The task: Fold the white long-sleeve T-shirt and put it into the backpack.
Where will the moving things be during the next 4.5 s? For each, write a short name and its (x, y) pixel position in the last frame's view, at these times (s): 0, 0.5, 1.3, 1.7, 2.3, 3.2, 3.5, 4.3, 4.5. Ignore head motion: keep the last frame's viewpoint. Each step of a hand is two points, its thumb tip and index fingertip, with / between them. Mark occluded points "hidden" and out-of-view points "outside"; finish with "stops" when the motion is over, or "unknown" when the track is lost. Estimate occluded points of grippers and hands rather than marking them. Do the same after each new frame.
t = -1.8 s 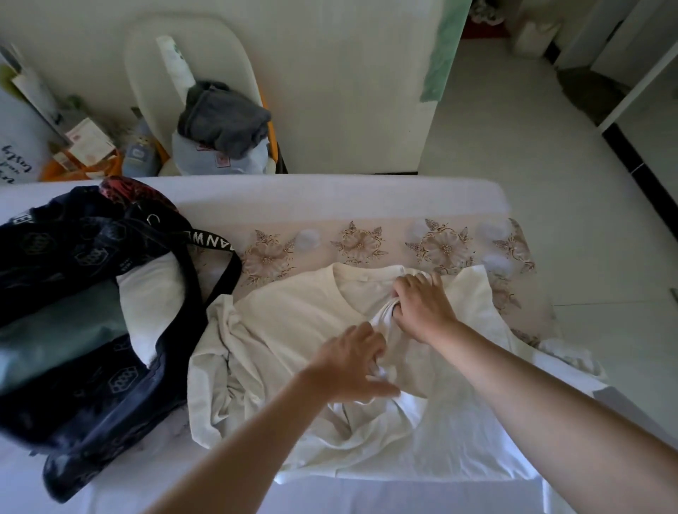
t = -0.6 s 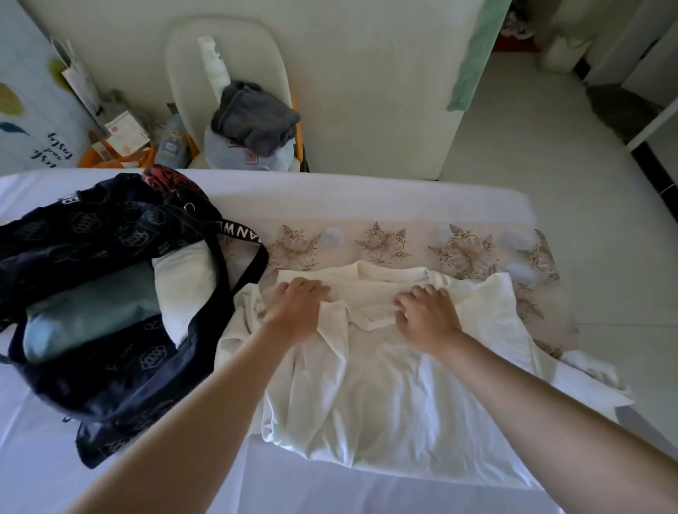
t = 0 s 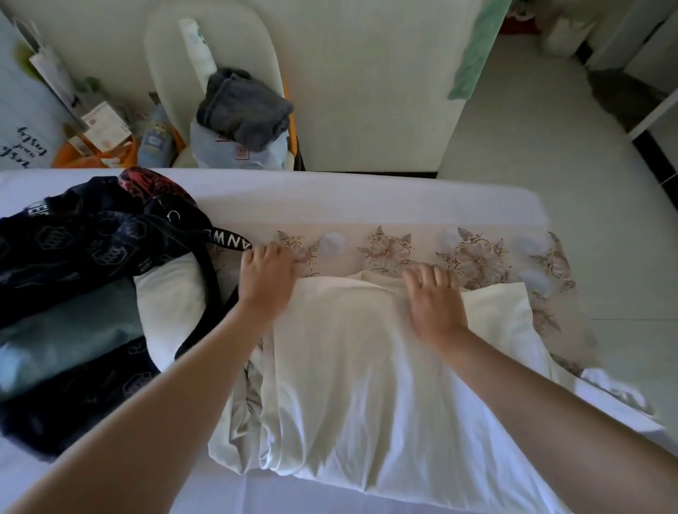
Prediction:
white long-sleeve T-shirt: (392, 387) (409, 398) (405, 427) (405, 420) (401, 431) (429, 397) (430, 391) (426, 432) (404, 415)
left hand: (293, 268)/(284, 260) (290, 427)/(274, 434) (217, 500)/(226, 465) (333, 464)/(317, 430) (465, 497)/(458, 465) (624, 401)/(648, 403) (633, 390)/(637, 366) (448, 365)/(437, 350) (425, 384)/(426, 363)
right hand: (423, 302)/(412, 277) (377, 428)/(367, 397) outside/(377, 491) (506, 495)/(494, 458) outside/(624, 507) (651, 448)/(652, 423) outside (584, 427)/(570, 386) (557, 443)/(546, 407)

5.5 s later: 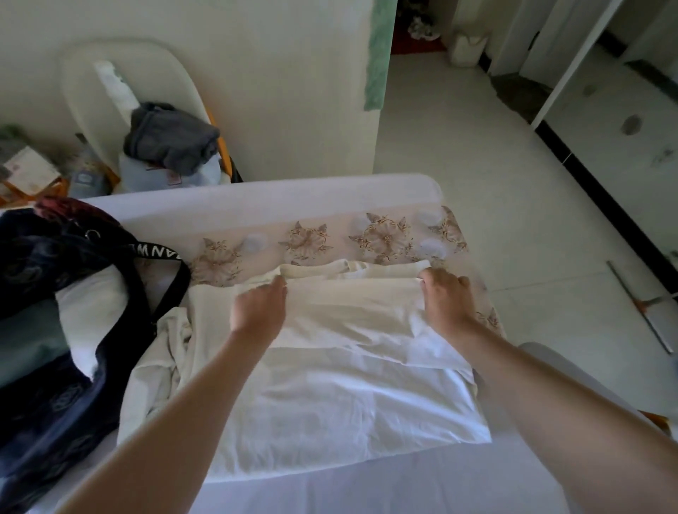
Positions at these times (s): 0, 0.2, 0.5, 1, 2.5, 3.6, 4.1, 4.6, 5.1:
white long-sleeve T-shirt: (318, 371) (323, 368) (323, 371) (317, 372) (319, 361) (322, 376) (277, 374) (287, 376) (345, 399)
left hand: (280, 286)/(278, 284) (268, 295)/(283, 285) (278, 352)/(291, 334) (266, 355)/(277, 360) (403, 362)/(410, 334) (367, 296)/(383, 305) (339, 368)/(346, 343) (314, 402)/(293, 352) (368, 433)/(360, 380)
right hand: (434, 295)/(430, 289) (437, 295)/(427, 272) (403, 367)/(399, 351) (423, 372)/(419, 374) (445, 375)/(454, 345) (437, 373)/(442, 365) (369, 385)/(362, 355) (329, 403)/(336, 350) (411, 436)/(415, 377)

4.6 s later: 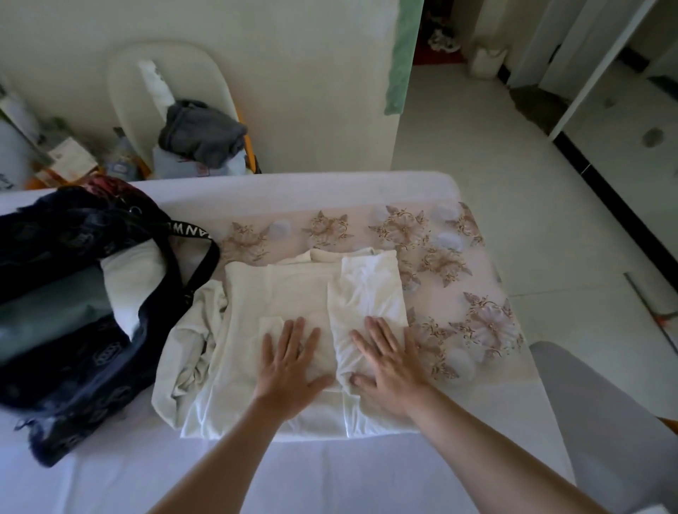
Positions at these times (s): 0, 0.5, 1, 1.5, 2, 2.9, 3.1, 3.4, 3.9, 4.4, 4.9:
white long-sleeve T-shirt: (307, 348) (362, 372) (357, 378) (330, 372) (254, 379) (359, 373) (364, 369) (368, 369) (374, 368) (363, 376) (362, 372)
left hand: (332, 374)/(313, 328) (383, 404)/(377, 355) (241, 389)/(246, 355) (175, 371)/(181, 340) (116, 300)/(137, 297) (314, 391)/(321, 365) (293, 350)/(305, 332) (286, 315)/(298, 309) (307, 344)/(310, 331) (260, 385)/(283, 377) (255, 332)/(264, 307)
right hand: (348, 373)/(354, 327) (425, 407)/(429, 356) (306, 394)/(299, 353) (203, 346)/(205, 342) (133, 337)/(144, 288) (377, 364)/(377, 338) (382, 340)/(390, 301) (399, 291)/(400, 288) (434, 337)/(432, 311) (422, 343)/(405, 335) (401, 332)/(398, 322)

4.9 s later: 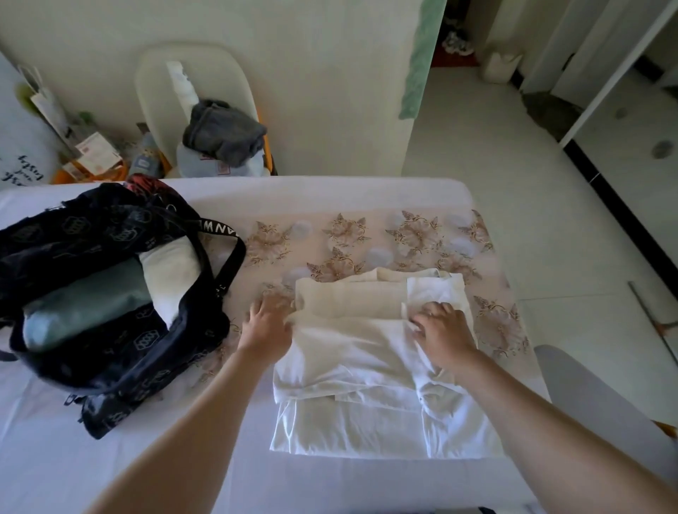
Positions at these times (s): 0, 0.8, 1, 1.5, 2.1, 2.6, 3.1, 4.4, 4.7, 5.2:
white long-sleeve T-shirt: (379, 366) (380, 360) (376, 364) (380, 364) (387, 364) (383, 363) (382, 365) (430, 364) (378, 373) (352, 391)
left hand: (283, 325)/(290, 303) (306, 351)/(272, 323) (287, 366)/(250, 327) (360, 375)/(353, 326) (391, 355)/(395, 341) (344, 354)/(354, 341) (295, 378)/(284, 362) (393, 393)/(415, 358) (333, 393)/(345, 360) (315, 364)/(320, 339)
right hand: (416, 331)/(413, 322) (328, 313)/(313, 296) (305, 323)/(289, 305) (446, 338)/(444, 318) (486, 333)/(491, 317) (423, 325)/(415, 307) (304, 312)/(280, 312) (464, 382)/(475, 358) (410, 388)/(416, 361) (379, 329)/(398, 317)

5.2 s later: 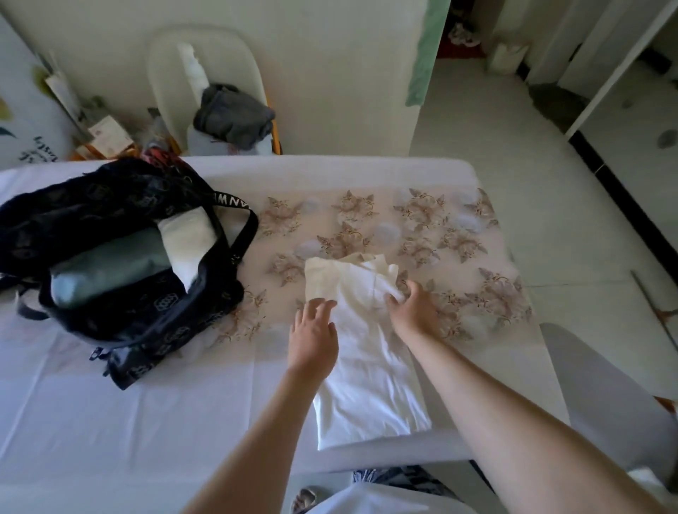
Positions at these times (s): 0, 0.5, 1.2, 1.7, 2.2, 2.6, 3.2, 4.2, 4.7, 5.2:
white long-sleeve T-shirt: (362, 350) (361, 346) (355, 341) (355, 349) (353, 345) (357, 327) (354, 321) (350, 309) (346, 310) (350, 323)
left hand: (327, 323)/(332, 300) (336, 289)/(329, 266) (349, 382)/(344, 348) (345, 437)/(351, 416) (341, 413)/(341, 392) (330, 343)/(342, 322) (336, 372)/(350, 327) (348, 301)/(345, 276) (333, 294)/(308, 287) (322, 316)/(306, 299)
right hand: (388, 293)/(406, 283) (398, 279)/(398, 251) (367, 370)/(363, 337) (396, 433)/(380, 374) (390, 389)/(397, 390) (394, 321)/(395, 315) (383, 374)/(374, 326) (353, 297)/(352, 276) (357, 294)/(353, 279) (342, 309)/(340, 285)

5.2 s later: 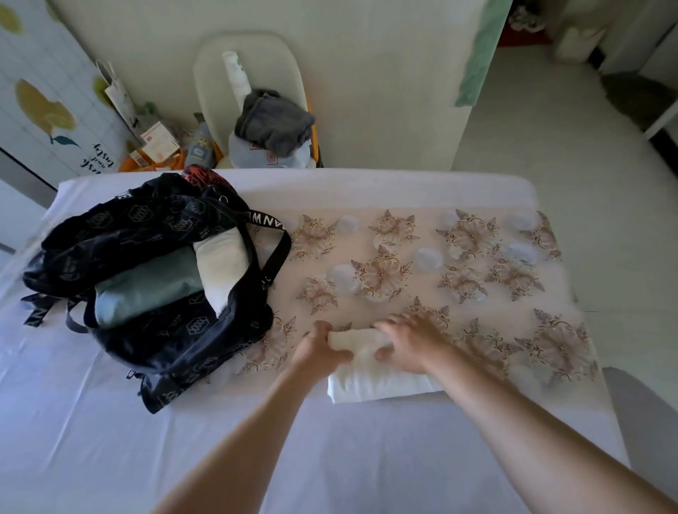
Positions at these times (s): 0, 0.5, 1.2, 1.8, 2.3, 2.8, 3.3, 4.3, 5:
white long-sleeve T-shirt: (381, 366) (381, 391) (349, 360) (359, 357) (283, 311) (119, 295) (149, 317) (153, 323) (146, 336)
left hand: (351, 356)/(335, 334) (357, 375)/(364, 351) (321, 357)/(324, 362) (352, 393)/(360, 336) (275, 336)/(280, 288) (79, 292)/(95, 274) (100, 312)/(106, 299) (107, 368)/(112, 362) (185, 324)/(201, 298)
right hand: (373, 351)/(373, 321) (378, 395)/(382, 334) (373, 358)/(361, 347) (371, 393)/(372, 330) (306, 320)/(296, 285) (140, 273)/(140, 249) (129, 342)/(116, 305) (117, 353)/(118, 340) (220, 321)/(227, 318)

